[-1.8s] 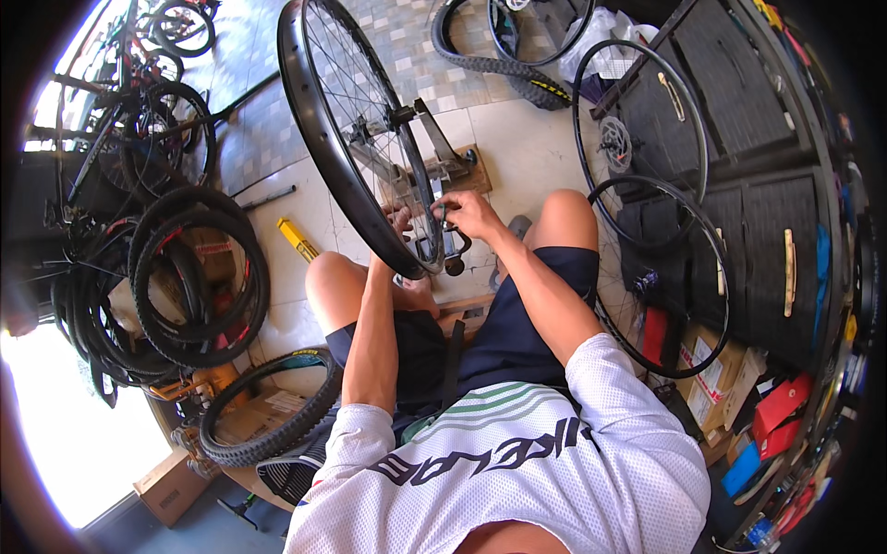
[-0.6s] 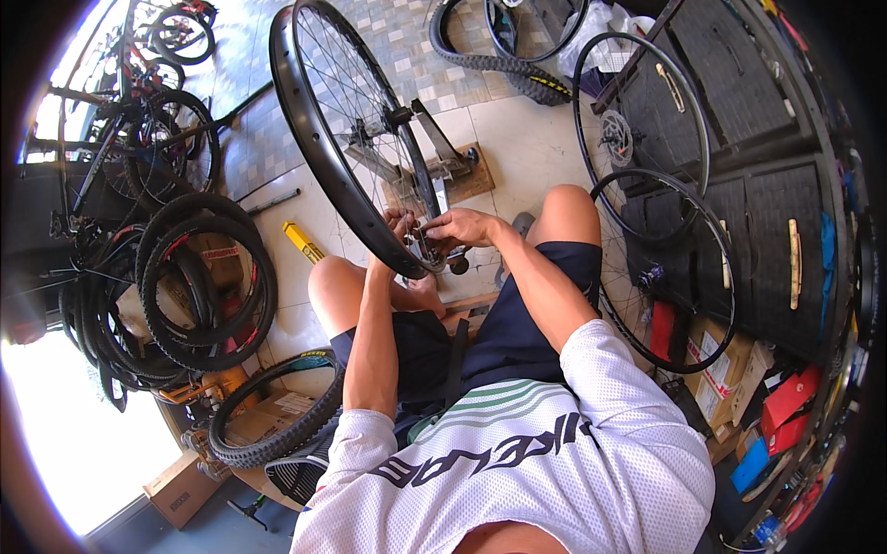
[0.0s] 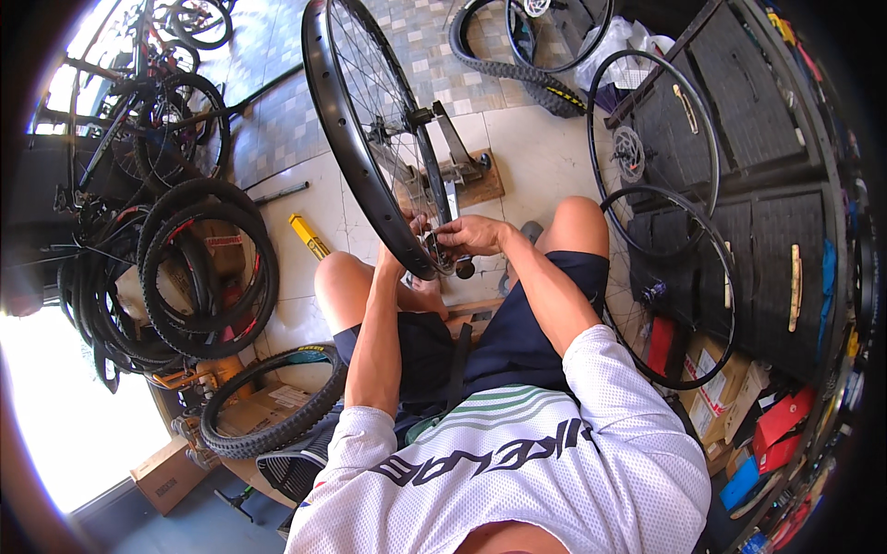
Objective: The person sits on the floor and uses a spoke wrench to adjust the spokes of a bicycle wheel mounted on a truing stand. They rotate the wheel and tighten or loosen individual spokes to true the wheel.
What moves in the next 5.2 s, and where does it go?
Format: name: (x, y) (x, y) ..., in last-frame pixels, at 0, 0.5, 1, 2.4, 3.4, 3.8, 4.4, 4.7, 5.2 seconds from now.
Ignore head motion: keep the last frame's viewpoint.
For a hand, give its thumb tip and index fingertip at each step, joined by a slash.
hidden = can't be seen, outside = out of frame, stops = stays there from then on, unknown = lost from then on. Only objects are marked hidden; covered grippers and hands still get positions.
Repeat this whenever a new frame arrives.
small spoke wrench: (432, 235) (438, 229) (452, 210) (437, 231) (434, 226) (437, 229) (437, 232) (448, 208) (438, 227)
right hand: (437, 238)/(428, 242) (429, 243)/(448, 235) (452, 214)/(447, 210) (424, 246)/(442, 236) (440, 235)/(432, 228) (434, 240)/(437, 238) (433, 241)/(441, 230) (447, 213)/(445, 209) (442, 234)/(436, 229)

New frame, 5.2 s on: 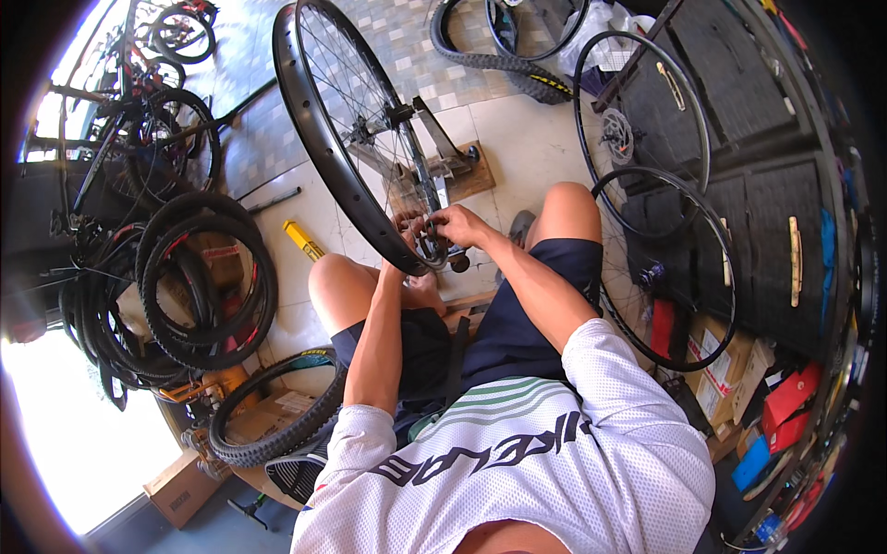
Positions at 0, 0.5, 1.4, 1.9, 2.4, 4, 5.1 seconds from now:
small spoke wrench: (428, 223) (430, 227) (429, 227) (430, 225) (428, 227) (420, 225) (438, 207)
left hand: (420, 215)/(418, 213) (420, 214)/(419, 212) (419, 213)/(418, 214) (417, 212)/(414, 209) (415, 212)/(413, 210) (409, 216)/(410, 216) (401, 205)/(409, 213)
right hand: (433, 229)/(426, 225) (427, 234)/(431, 224) (422, 239)/(431, 227) (429, 237)/(427, 231) (420, 240)/(432, 230) (427, 233)/(418, 230) (441, 211)/(431, 207)

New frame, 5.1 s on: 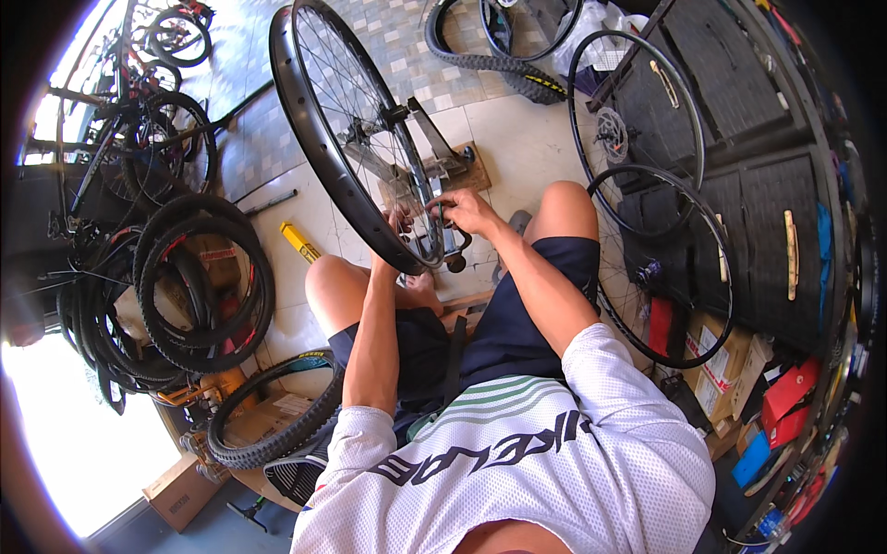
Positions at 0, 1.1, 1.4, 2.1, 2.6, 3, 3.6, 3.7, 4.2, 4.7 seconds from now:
small spoke wrench: (434, 208) (424, 225) (420, 227) (437, 210) (416, 227) (419, 228) (428, 223) (424, 218) (425, 223) (419, 226)
left hand: (397, 205)/(406, 213) (414, 215)/(413, 215) (411, 215)/(411, 214) (409, 207)/(406, 208) (406, 216)/(405, 215) (410, 215)/(408, 215) (410, 211)/(410, 215) (399, 212)/(404, 218) (413, 216)/(409, 214) (411, 215)/(409, 215)
right hand: (438, 211)/(428, 207) (419, 238)/(430, 235) (417, 236)/(428, 227) (441, 215)/(432, 210) (424, 234)/(414, 232) (419, 235)/(415, 238) (421, 235)/(432, 230) (419, 225)/(426, 225) (430, 228)/(422, 228) (419, 233)/(417, 235)

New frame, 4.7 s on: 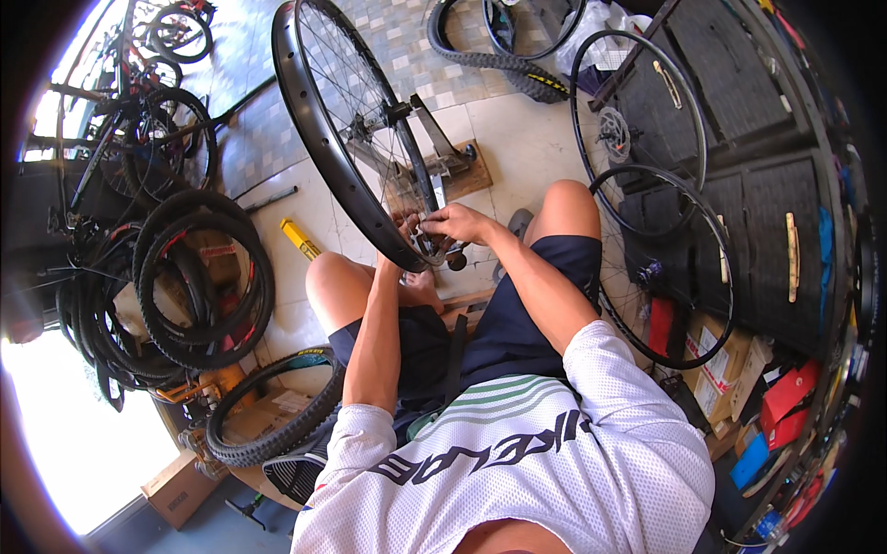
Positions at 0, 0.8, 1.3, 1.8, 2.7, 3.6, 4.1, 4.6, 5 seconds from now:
right hand: (423, 229)/(421, 231) (426, 213)/(429, 213) (433, 225)/(425, 222) (430, 225)/(428, 219) (424, 217)/(428, 215) (434, 224)/(430, 216) (434, 226)/(429, 217) (430, 229)/(427, 215) (419, 233)/(428, 229)

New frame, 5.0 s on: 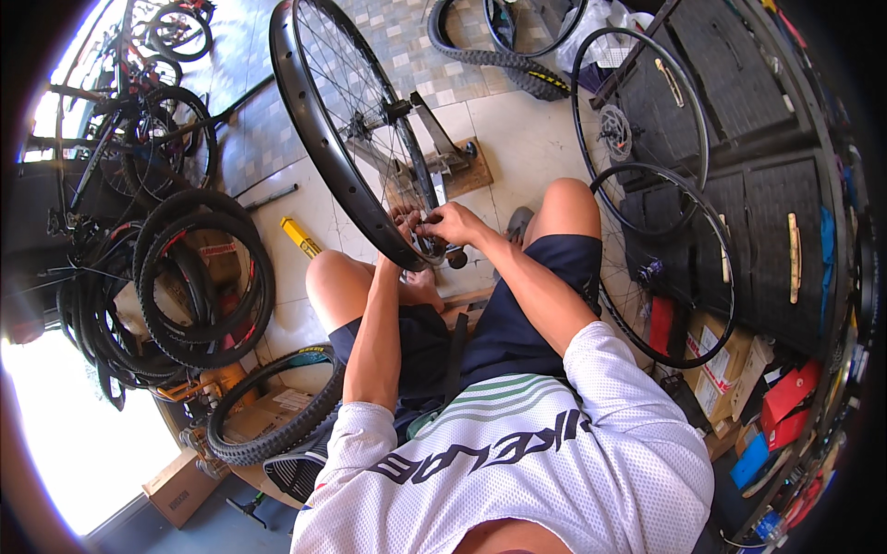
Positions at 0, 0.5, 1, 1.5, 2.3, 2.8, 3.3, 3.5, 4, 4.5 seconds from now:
small spoke wrench: (427, 219) (424, 221) (437, 203) (424, 218) (428, 219) (439, 203) (431, 218) (421, 222) stops
left hand: (415, 207)/(414, 208) (418, 207)/(416, 207) (403, 201)/(407, 206) (410, 204)/(410, 208) (412, 204)/(412, 209) (395, 200)/(408, 209) (417, 208)/(416, 208) stops
right hand: (418, 232)/(427, 229) (419, 232)/(431, 222) (436, 203)/(436, 201) (431, 224)/(422, 220) (418, 233)/(431, 224) (438, 206)/(433, 202) (431, 229)/(422, 226) (424, 230)/(415, 227) (424, 226)/(421, 232) (415, 234)/(429, 224)

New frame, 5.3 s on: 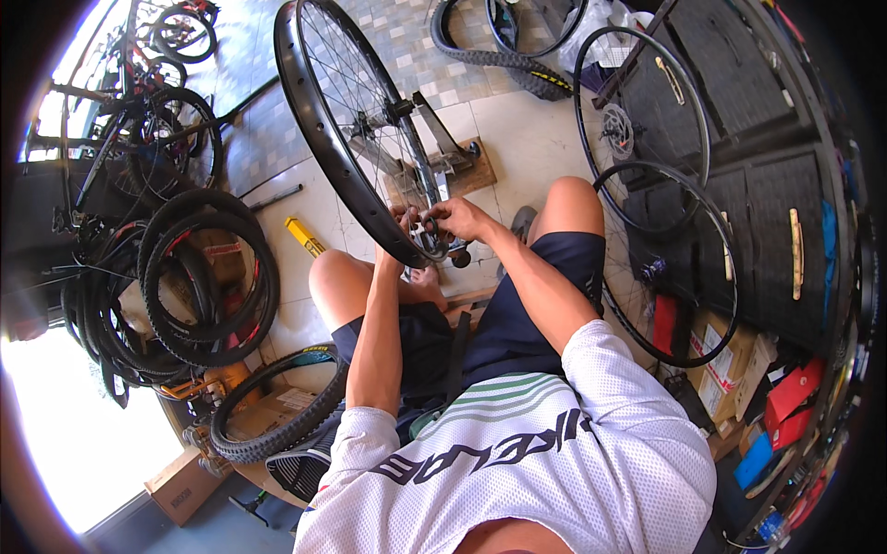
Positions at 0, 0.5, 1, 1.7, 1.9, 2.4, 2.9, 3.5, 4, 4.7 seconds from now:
small spoke wrench: (427, 217) (427, 217) (428, 218) (438, 199) (435, 209) (424, 220) (427, 220) (437, 198) (427, 216) (427, 219)
right hand: (432, 224)/(424, 220) (430, 227)/(426, 221) (420, 230)/(431, 228) (434, 204)/(435, 201) (434, 219)/(428, 216) (430, 226)/(422, 226) (415, 232)/(432, 227) (436, 199)/(436, 198) (435, 223)/(423, 216) (417, 231)/(436, 222)

